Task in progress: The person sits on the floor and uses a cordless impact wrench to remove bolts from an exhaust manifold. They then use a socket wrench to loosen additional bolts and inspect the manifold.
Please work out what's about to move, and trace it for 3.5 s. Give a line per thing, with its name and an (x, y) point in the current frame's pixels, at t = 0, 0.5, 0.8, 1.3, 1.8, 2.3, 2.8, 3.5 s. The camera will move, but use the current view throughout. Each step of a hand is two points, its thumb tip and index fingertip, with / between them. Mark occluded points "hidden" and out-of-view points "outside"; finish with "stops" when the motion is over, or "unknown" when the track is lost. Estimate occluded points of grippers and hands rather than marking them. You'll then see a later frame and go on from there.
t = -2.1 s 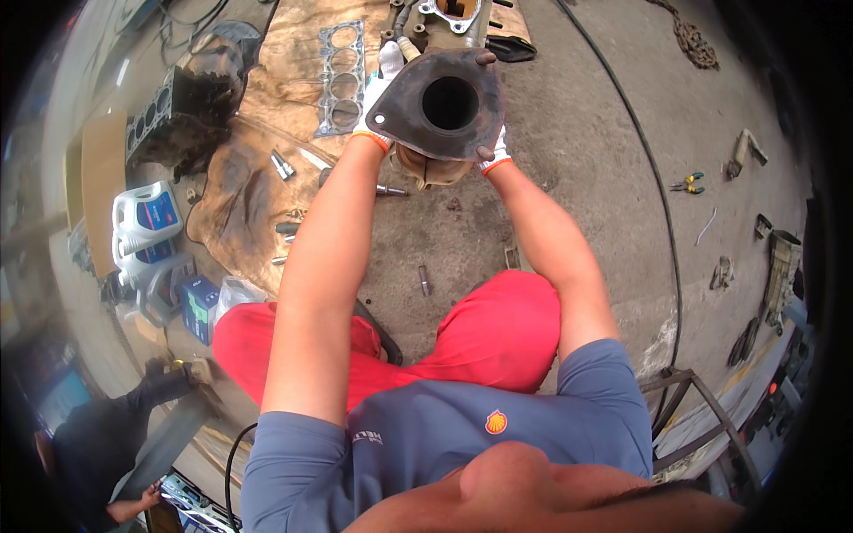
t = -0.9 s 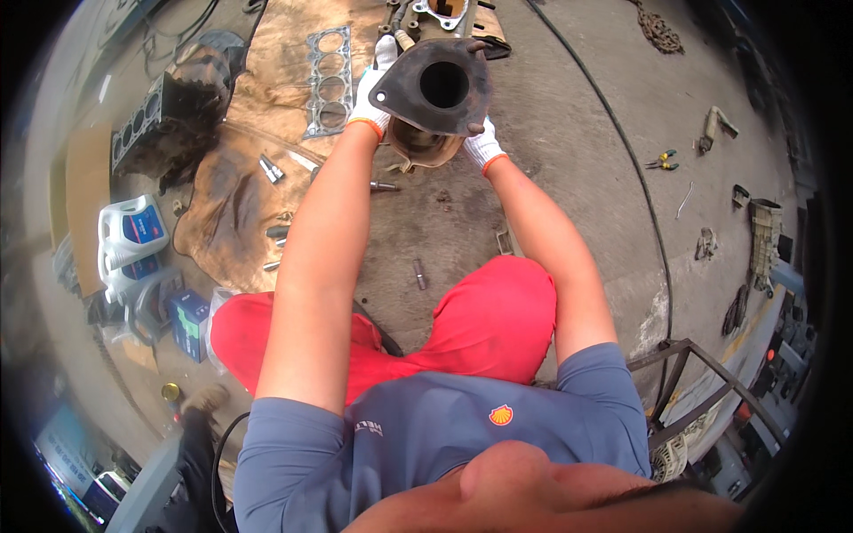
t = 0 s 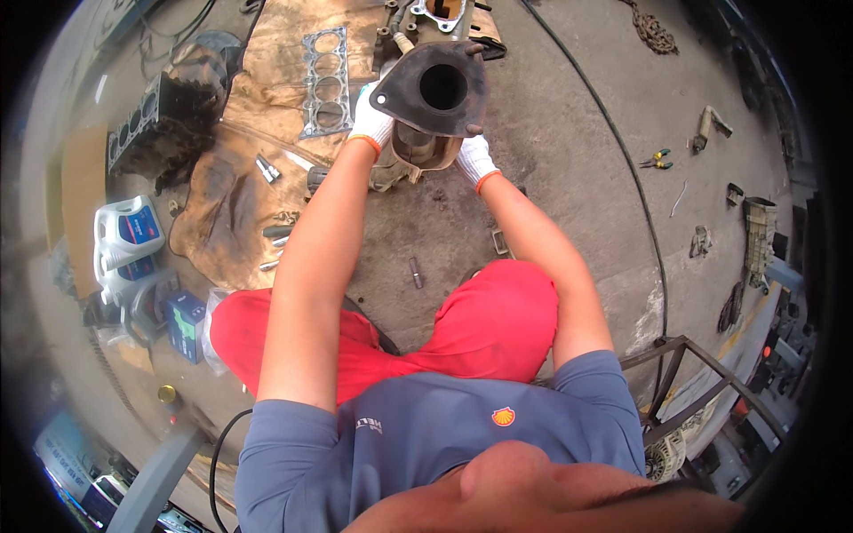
tan metal heat shield: (426, 153) (437, 141) (427, 135) (454, 140) (449, 219) (588, 162) (629, 129) (583, 177)
left hand: (403, 85)/(406, 83) (399, 97)/(407, 94) (391, 75)/(414, 68) (419, 48)/(436, 69) (427, 55)/(435, 77) (334, 80)/(346, 84) (330, 119)/(344, 125) (320, 126)/(334, 128)
right hand: (452, 118)/(448, 109) (484, 134)/(465, 133) (462, 148)/(469, 138) (464, 160)/(468, 158) (474, 229)/(473, 221) (647, 174)/(635, 168) (663, 164)/(655, 160) (589, 222)/(582, 221)

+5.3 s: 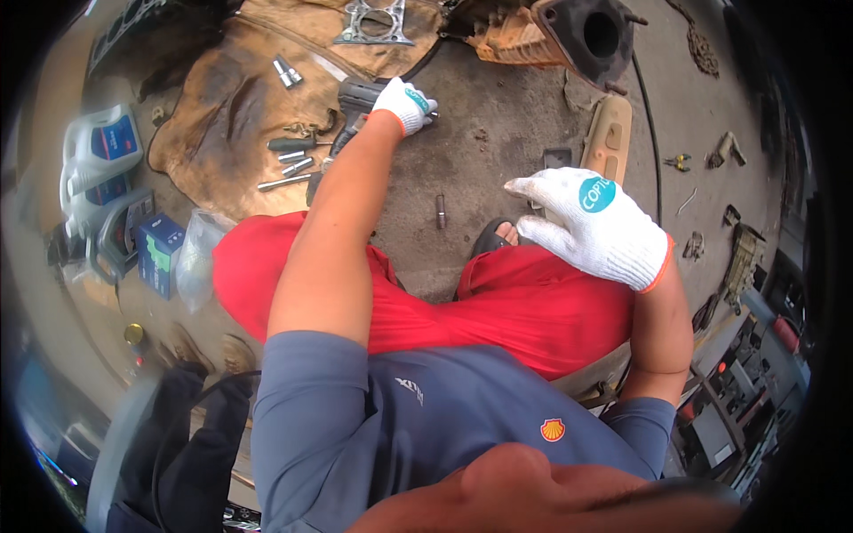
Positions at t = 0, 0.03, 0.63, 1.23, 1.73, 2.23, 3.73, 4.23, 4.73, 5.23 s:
long steel extension bar: (287, 181) (287, 181) (287, 181) (287, 181) (287, 181) (287, 185) (341, 76) (467, 136) (491, 133) (488, 115)
chrome deep socket: (297, 167) (297, 167) (297, 167) (297, 167) (297, 167) hidden outside outside (537, 4) (549, 4)
left hand: (426, 117)/(424, 110) (429, 118)/(427, 110) (445, 130)/(443, 126) (401, 102)/(390, 106) (300, 186)/(296, 164) (309, 182)/(310, 176) outside (534, 79)/(522, 87) (552, 69)/(539, 87) (551, 63)/(540, 77)
right hand: (534, 228)/(523, 188) (537, 227)/(526, 187) (528, 221)/(520, 182) (507, 200)/(492, 170) (519, 157)/(516, 144) (529, 169)/(530, 150) (436, 176)/(422, 199) (465, 150)/(452, 161) (508, 122)/(479, 141) (496, 123)/(481, 119)

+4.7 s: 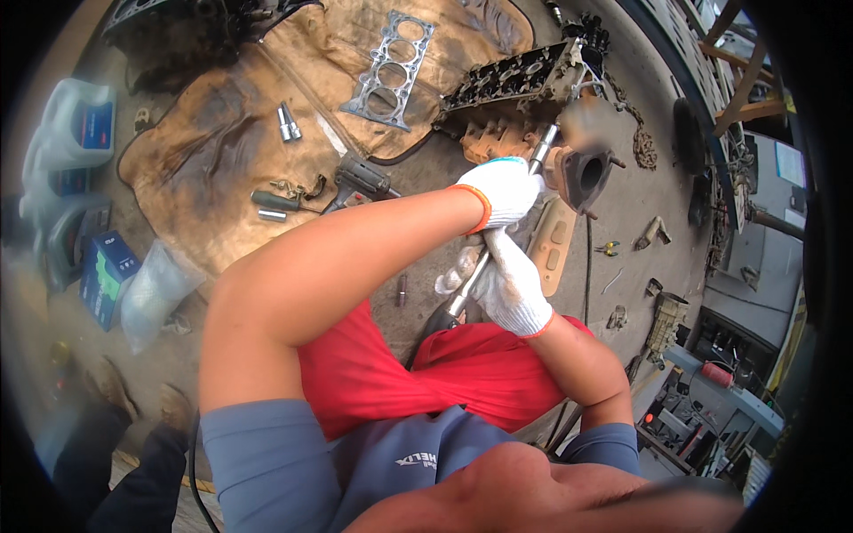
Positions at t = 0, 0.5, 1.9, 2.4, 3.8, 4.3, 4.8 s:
cordless impact wrench: (357, 184) (357, 184) (357, 184) (357, 184) (268, 274) (237, 258) (286, 240)
long steel extension bar: (493, 240) (485, 218) (489, 222) (487, 220) (485, 228) stops
chrome deep socket: (549, 137) (552, 135) (555, 133) (561, 142) (570, 178) stops
dark steel socket: hidden hidden hidden hidden hidden (94, 169) (226, 215)
left hand: (538, 185)/(520, 195) (534, 177)/(518, 185) (513, 220)/(479, 222) (499, 215)/(475, 216) (258, 157)/(256, 172) (112, 151)/(116, 158) (238, 204)/(245, 201)
right hand: (495, 225)/(470, 240) (480, 222)/(464, 216) (484, 227)/(465, 221) (478, 218)/(431, 223) (265, 294)/(262, 246) (221, 301)/(208, 270) (286, 245)/(276, 216)

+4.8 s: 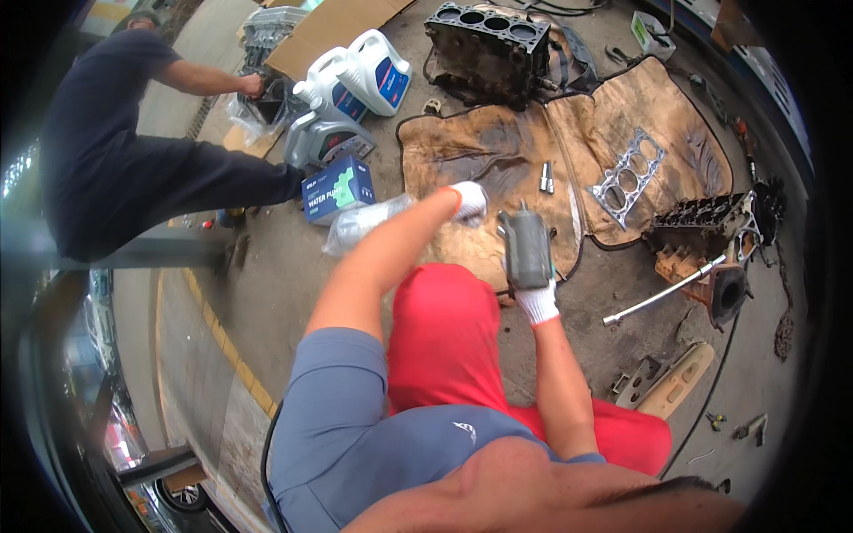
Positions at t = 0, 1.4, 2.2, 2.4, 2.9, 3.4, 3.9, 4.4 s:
cordless impact wrench: (526, 249) (612, 394) (613, 385) (613, 381) (595, 384) (598, 378) stops
chrome deep socket: (716, 263) (701, 251) (701, 251) (700, 243) stops
dark steel socket: (473, 217) (495, 240) stops
left hand: (488, 215)/(492, 216) (668, 333)/(661, 343) (665, 337)/(660, 345) (664, 334)/(657, 341) (662, 332)/(655, 342) (659, 329)/(646, 342) stops
right hand: (515, 258)/(520, 235) (585, 374)/(600, 373) (586, 362)/(601, 365) (586, 362)/(600, 363) (566, 366)/(582, 368) stops

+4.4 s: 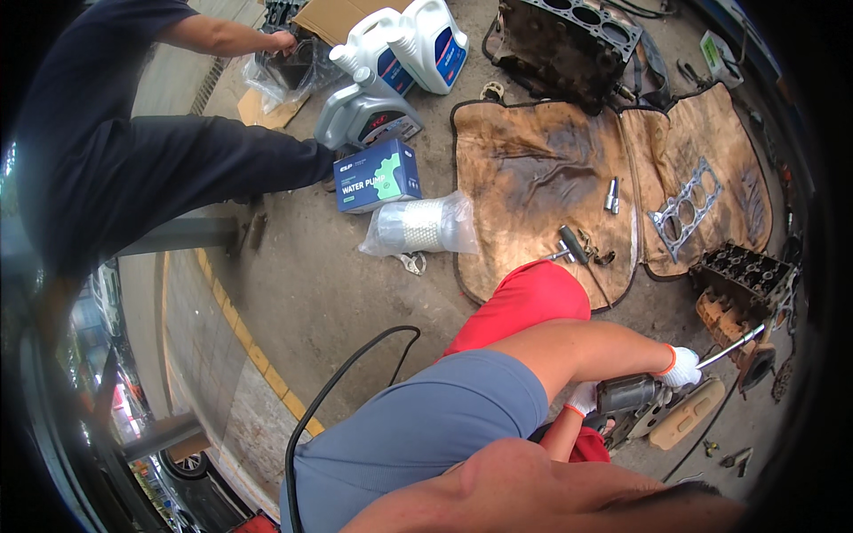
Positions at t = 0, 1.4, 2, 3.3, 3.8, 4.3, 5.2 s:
cordless impact wrench: (626, 393) (633, 389) (633, 388) (631, 391) (632, 375) (631, 378) (587, 381)
long steel extension bar: (709, 361) (713, 353) (713, 353) (712, 355) (709, 349) (710, 350) (694, 349)
chrome deep socket: (757, 330) (755, 325) (757, 325) (755, 328) (752, 327) (753, 326) (740, 327)
left hand: (694, 377)/(678, 386) (694, 375)/(679, 377) (688, 378)/(679, 378) (683, 381)/(677, 378) (693, 369)/(677, 370) (690, 370)/(678, 371) (686, 362)/(668, 361)
right hand: (598, 381)/(610, 382) (596, 383)/(609, 384) (599, 380)/(613, 381) (606, 360)/(621, 358) (599, 348)/(616, 345) (596, 350)/(614, 347) (574, 353)/(589, 352)

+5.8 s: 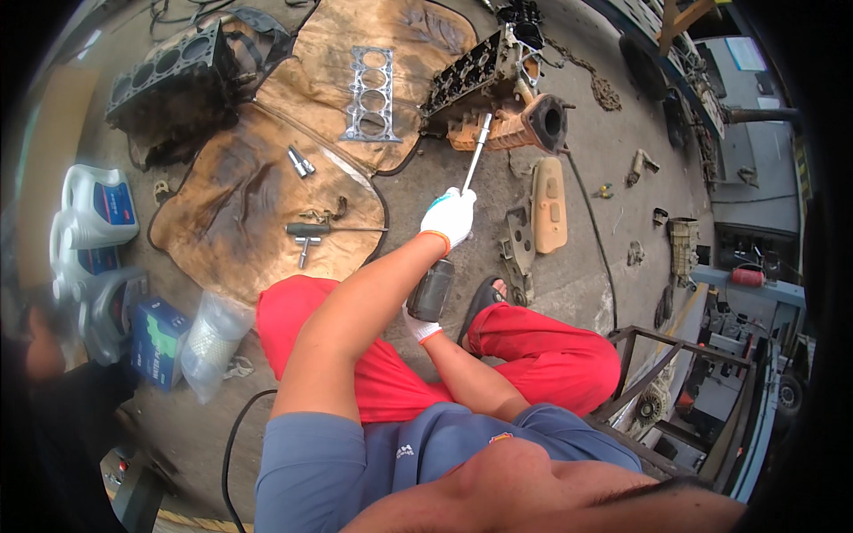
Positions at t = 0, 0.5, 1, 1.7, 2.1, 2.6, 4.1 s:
cordless impact wrench: (431, 290) (439, 275) (443, 279) (433, 287) (416, 294) (425, 257) (418, 273)
long steel extension bar: (469, 176) (472, 166) (472, 164) (473, 176) (456, 178) (435, 171) (447, 175)
chrome deep socket: (486, 123) (486, 118) (486, 115) (489, 124) (472, 129) (443, 135) (467, 127)
left hand: (469, 190)/(456, 203) (473, 180)/(472, 200) (474, 179)/(465, 194) (473, 186)/(463, 202) (454, 193)/(445, 208) (451, 191)/(445, 203) (440, 201)/(431, 207)
right hand: (398, 287)/(411, 265) (409, 276)/(421, 253) (402, 275)/(414, 257) (391, 286)/(402, 268) (379, 299)/(386, 281) (398, 285)/(408, 263) (419, 275)/(427, 251)

